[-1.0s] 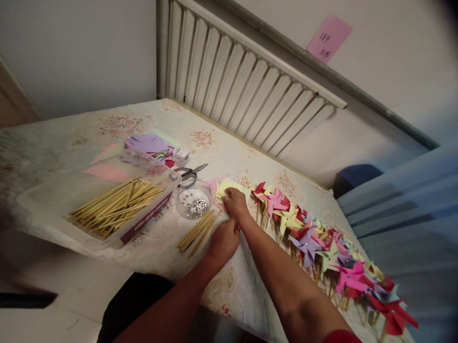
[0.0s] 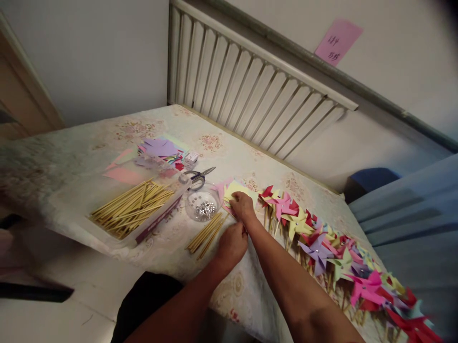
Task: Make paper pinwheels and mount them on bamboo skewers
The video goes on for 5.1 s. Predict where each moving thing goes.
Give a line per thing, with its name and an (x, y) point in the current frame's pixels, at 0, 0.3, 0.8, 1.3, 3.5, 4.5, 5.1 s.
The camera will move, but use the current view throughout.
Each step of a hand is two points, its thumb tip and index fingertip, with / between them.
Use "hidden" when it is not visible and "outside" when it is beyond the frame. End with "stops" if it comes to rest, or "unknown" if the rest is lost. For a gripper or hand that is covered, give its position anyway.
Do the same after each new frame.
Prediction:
small yellow slit paper squares: (240, 194) (239, 194) (239, 194) (239, 194) (257, 215) (263, 220) (262, 226)
left hand: (242, 232)/(245, 232) (242, 232)/(246, 232) (243, 232)/(246, 233) (242, 232)/(246, 232) (250, 219)/(248, 215) (254, 223)/(252, 220) (254, 222)/(252, 221)
right hand: (233, 201)/(232, 195) (233, 201)/(232, 195) (233, 201)/(232, 195) (234, 200)/(231, 195) (268, 223)/(268, 217) (264, 223)/(267, 214) (262, 227)/(263, 219)

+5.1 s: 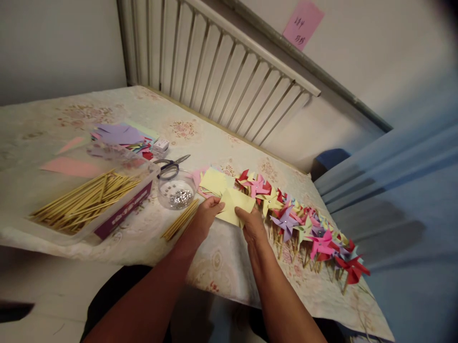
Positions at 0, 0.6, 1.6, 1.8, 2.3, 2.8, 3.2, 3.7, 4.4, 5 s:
small yellow slit paper squares: (235, 207) (233, 208) (236, 212) (238, 215) (240, 222) (239, 227) (233, 222) (220, 224) stops
left hand: (227, 203)/(226, 204) (229, 207)/(227, 203) (231, 210)/(228, 212) (230, 208)/(228, 212) (232, 211)/(230, 214) (237, 217)/(241, 219) (234, 222)/(238, 218) (219, 222)/(220, 217) (217, 220)/(218, 216) (216, 222)/(220, 213)
right hand: (235, 207)/(237, 200) (233, 209)/(233, 203) (234, 213)/(235, 207) (237, 217)/(238, 211) (239, 224)/(239, 218) (236, 223)/(236, 218) (233, 223)/(233, 217) (236, 201)/(235, 197) (224, 195)/(218, 190) (225, 185)/(222, 187)

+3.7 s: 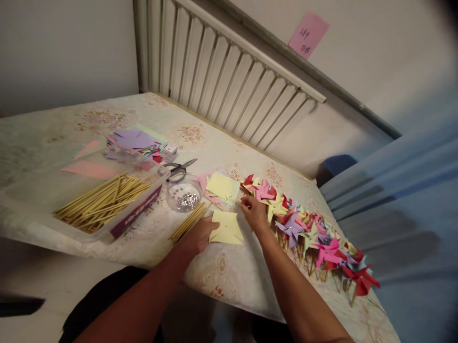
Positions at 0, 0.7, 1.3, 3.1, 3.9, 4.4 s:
small yellow slit paper squares: (226, 228) (224, 228) (224, 227) (227, 209) (228, 211) (230, 213)
left hand: (225, 225)/(226, 221) (223, 223)/(224, 220) (222, 225)/(226, 216) (217, 203)/(224, 196) (224, 211)/(229, 199) (222, 208)/(229, 200)
right hand: (241, 205)/(240, 201) (230, 199)/(223, 193) (231, 189)/(228, 191) (246, 211)/(249, 215) (243, 210)/(243, 209) (243, 213)/(243, 211)

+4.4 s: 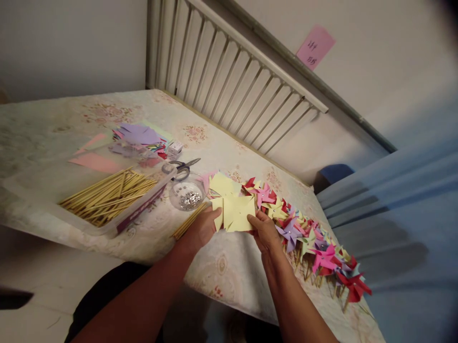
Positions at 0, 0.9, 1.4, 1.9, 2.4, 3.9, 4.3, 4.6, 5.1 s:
small yellow slit paper squares: (234, 213) (238, 214) (235, 211) (232, 214) (232, 214) (228, 182) (222, 185) stops
left hand: (227, 208)/(233, 201) (225, 215)/(222, 207) (222, 202)/(234, 203) (218, 201)/(229, 199) (218, 198)/(235, 200) (224, 211)/(224, 214) stops
right hand: (247, 215)/(246, 212) (258, 216)/(257, 211) (245, 212)/(244, 207) (241, 214)/(239, 211) (243, 215)/(240, 213) (233, 183)/(235, 185) (231, 187)/(232, 182) (228, 184)/(228, 177) (214, 196)/(216, 185)

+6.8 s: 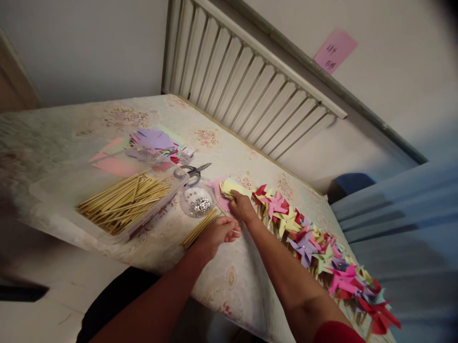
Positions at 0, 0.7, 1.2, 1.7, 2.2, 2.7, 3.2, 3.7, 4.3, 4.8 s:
stack of yellow, red and green paper squares: (235, 191) (234, 191) (236, 189) (247, 178) (257, 185) (254, 205) (253, 213) (255, 222) (252, 226) (250, 222)
large pale green slit paper square: hidden hidden hidden (246, 185) (253, 191) (250, 209) (250, 217) (251, 226) (247, 231) (246, 226)
left hand: (237, 223)/(236, 224) (238, 222)/(236, 224) (239, 222)/(236, 224) (237, 221)/(236, 224) (238, 217)/(236, 220) (240, 216)/(240, 210) (242, 218)/(242, 207) (245, 221)/(247, 209) (245, 224)/(246, 216) (241, 220)/(241, 210)
right hand: (235, 202)/(229, 194) (233, 204)/(229, 195) (237, 197)/(232, 194) (253, 185)/(250, 186) (264, 191)/(262, 189) (262, 208)/(261, 203) (261, 217)/(260, 208) (263, 224)/(261, 217) (260, 227)/(257, 224) (270, 237)/(271, 244)

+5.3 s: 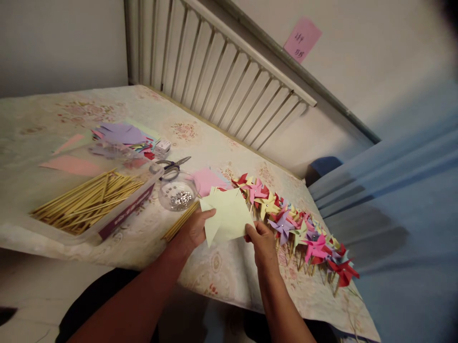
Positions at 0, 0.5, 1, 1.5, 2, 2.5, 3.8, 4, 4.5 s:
stack of yellow, red and green paper squares: (225, 210) (219, 215) (224, 219) (225, 217) (225, 222) hidden (219, 229) (219, 230) (224, 221)
large pale green slit paper square: (227, 215) (247, 241) (264, 253) (271, 247) (280, 212) (238, 163) (209, 183) stops
left hand: (219, 211)/(222, 201) (216, 210)/(220, 209) (220, 219)/(219, 210) (218, 216)/(218, 206) (217, 221)/(219, 212) unknown
right hand: (247, 225)/(247, 233) (272, 247)/(272, 250) (287, 259)/(287, 264) (297, 251)/(298, 249) (304, 212)/(306, 211) (254, 163)/(252, 164) (213, 181)/(210, 180) (209, 194)/(208, 183) (233, 181)/(232, 176)

